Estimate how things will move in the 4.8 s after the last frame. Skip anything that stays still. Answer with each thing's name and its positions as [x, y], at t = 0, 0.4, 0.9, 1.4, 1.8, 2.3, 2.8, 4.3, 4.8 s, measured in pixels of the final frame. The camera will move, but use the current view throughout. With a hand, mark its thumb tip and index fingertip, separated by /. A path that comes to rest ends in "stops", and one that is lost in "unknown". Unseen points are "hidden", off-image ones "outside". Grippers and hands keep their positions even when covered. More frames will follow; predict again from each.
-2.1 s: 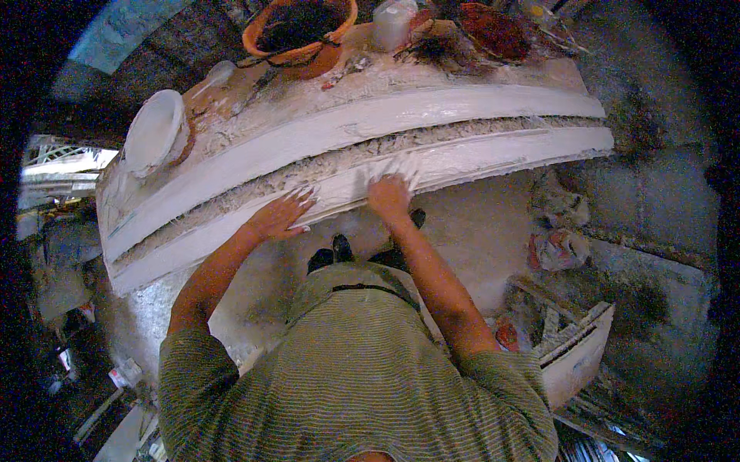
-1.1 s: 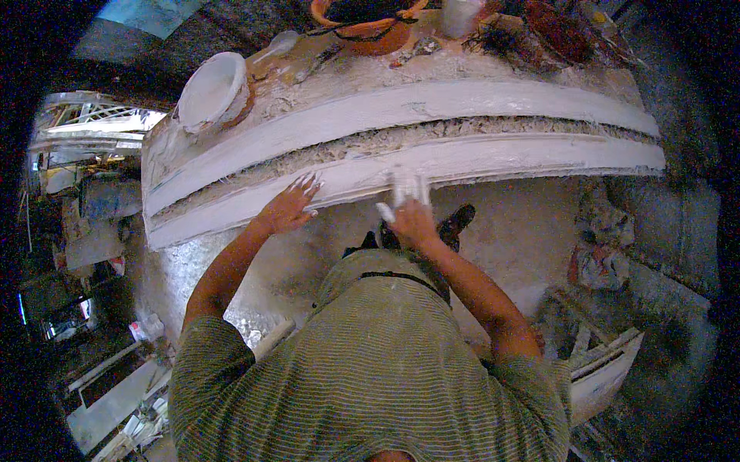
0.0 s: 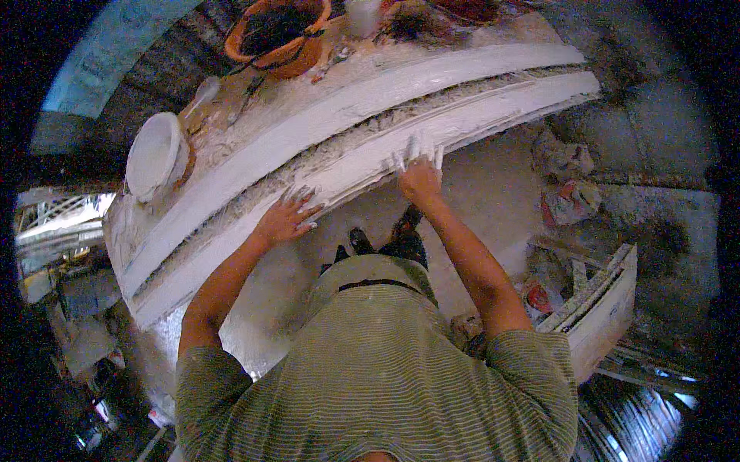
left hand: [312, 226]/[322, 205] [377, 188]/[391, 166] [495, 131]/[502, 118] [498, 137]/[496, 123] [546, 121]/[543, 104] [419, 166]/[411, 138] [386, 184]/[377, 153] [542, 126]/[538, 109] [496, 135]/[490, 110]
right hand: [391, 169]/[401, 147] [413, 161]/[424, 160] [501, 112]/[502, 117] [501, 128]/[499, 128] [559, 97]/[561, 100] [482, 125]/[494, 117] [486, 139]/[487, 128] [602, 60]/[603, 64] [528, 57]/[528, 59]

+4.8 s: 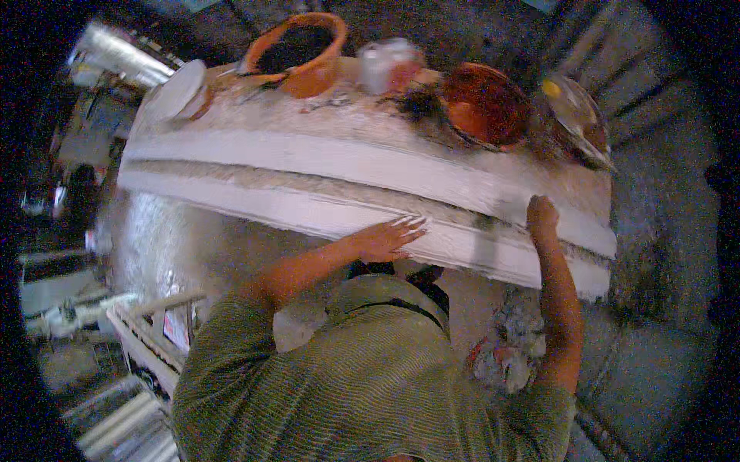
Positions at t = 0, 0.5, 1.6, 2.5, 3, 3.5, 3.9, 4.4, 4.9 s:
left hand: [407, 255]/[423, 229] [360, 246]/[366, 214] [380, 240]/[402, 219] [503, 271]/[519, 253] [584, 299]/[594, 282] [509, 290]/[524, 274] [405, 264]/[425, 245] [424, 267]/[442, 257] [517, 292]/[531, 277]
right hand: [535, 204]/[536, 205] [433, 194]/[435, 192] [508, 224]/[517, 231] [587, 275]/[588, 276] [575, 283]/[577, 286] [546, 270]/[549, 275] [440, 262]/[462, 250] [472, 276]/[486, 275] [537, 275]/[539, 275]

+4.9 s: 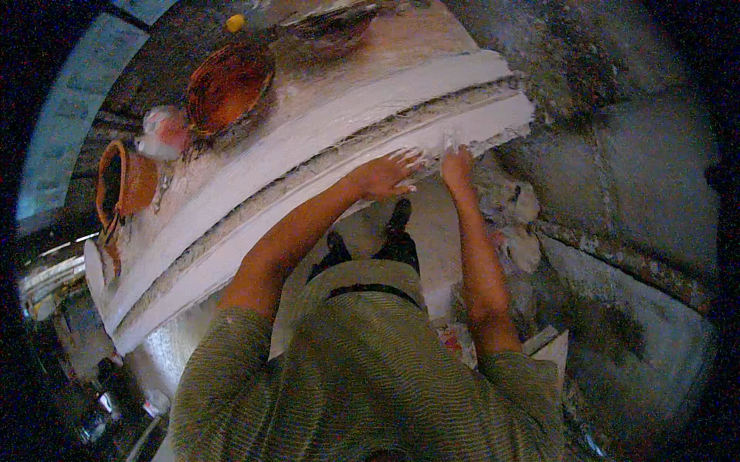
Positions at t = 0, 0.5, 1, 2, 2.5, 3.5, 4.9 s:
left hand: [411, 192]/[420, 165] [286, 248]/[290, 218] [272, 253]/[277, 222] [343, 231]/[352, 200] [299, 234]/[307, 201] [398, 189]/[411, 171] [474, 147]/[478, 137]
right hand: [442, 154]/[448, 151] [320, 229]/[325, 207] [348, 210]/[364, 183] [378, 184]/[396, 182] [355, 171]/[372, 167] [491, 160]/[494, 158] [474, 152]/[481, 153]

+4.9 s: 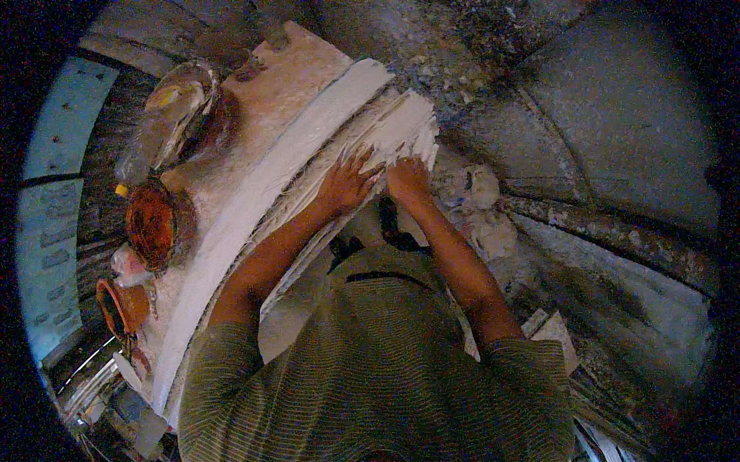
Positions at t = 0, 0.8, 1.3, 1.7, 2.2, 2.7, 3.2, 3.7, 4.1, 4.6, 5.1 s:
lump of white plaster: hidden hidden [407, 91] [365, 137] [328, 172] [226, 305] [225, 325] [267, 319] [289, 335] [306, 345] [271, 320]
left hand: [376, 182]/[381, 165] [426, 120]/[425, 92] [420, 102]/[410, 84] [382, 141]/[365, 127] [339, 177]/[318, 167] [228, 308]/[223, 297] [218, 327]/[214, 314] [261, 320]/[258, 309] [283, 339]/[276, 328] [293, 348]/[286, 338] [262, 322]/[256, 310]
right hand: [388, 177]/[399, 171] [429, 114]/[424, 116] [420, 136]/[424, 131] [401, 164]/[411, 154] [394, 128]/[404, 127] [303, 236]/[322, 226] [330, 192]/[341, 185] [389, 172]/[397, 159] [328, 259]/[313, 243] [421, 162]/[413, 146] [377, 176]/[381, 165]

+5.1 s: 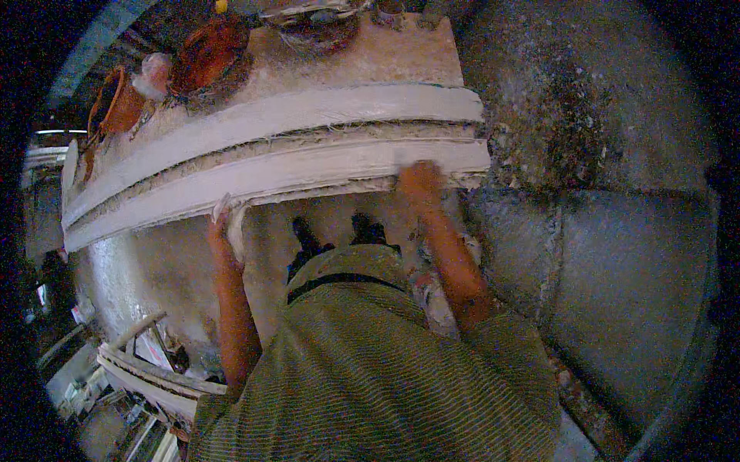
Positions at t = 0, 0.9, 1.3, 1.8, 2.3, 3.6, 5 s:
lump of white plaster: [231, 216] [187, 202] [187, 206] [202, 202] [179, 182] [169, 270] [94, 299]
left hand: [224, 211]/[226, 197] [175, 199]/[183, 186] [178, 203]/[185, 188] [198, 200]/[202, 187] [183, 184]/[185, 172] [166, 269]/[165, 264] [92, 300]/[95, 299]
right hand: [403, 180]/[413, 175] [264, 182]/[281, 177] [396, 153]/[406, 156] [427, 166]/[436, 169] [227, 209]/[243, 183] [186, 210]/[168, 202] [101, 240]/[102, 233]

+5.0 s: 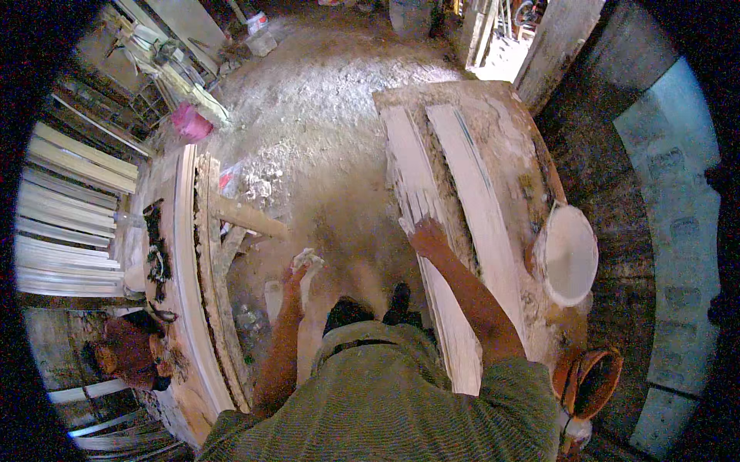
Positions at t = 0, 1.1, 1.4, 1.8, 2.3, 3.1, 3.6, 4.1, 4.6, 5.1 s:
lump of white plaster: [306, 262] [308, 127] [339, 117] [381, 99] [433, 87] hidden hidden hidden hidden hidden
left hand: [306, 265]/[306, 254] [309, 122]/[317, 126] [337, 114]/[345, 113] [382, 95]/[390, 97] [432, 86]/[438, 89] [444, 144]/[460, 155] [428, 136]/[441, 148] [478, 273]/[489, 287] [478, 292]/[487, 304] [473, 242]/[490, 253]
right hand: [407, 235]/[417, 226] [392, 199]/[399, 194] [370, 133]/[380, 129] [459, 165]/[471, 171] [470, 138]/[476, 146] [434, 150]/[431, 160] [453, 190]/[449, 204] [499, 327]/[490, 333] [482, 314]/[475, 321] [495, 310]/[504, 326]

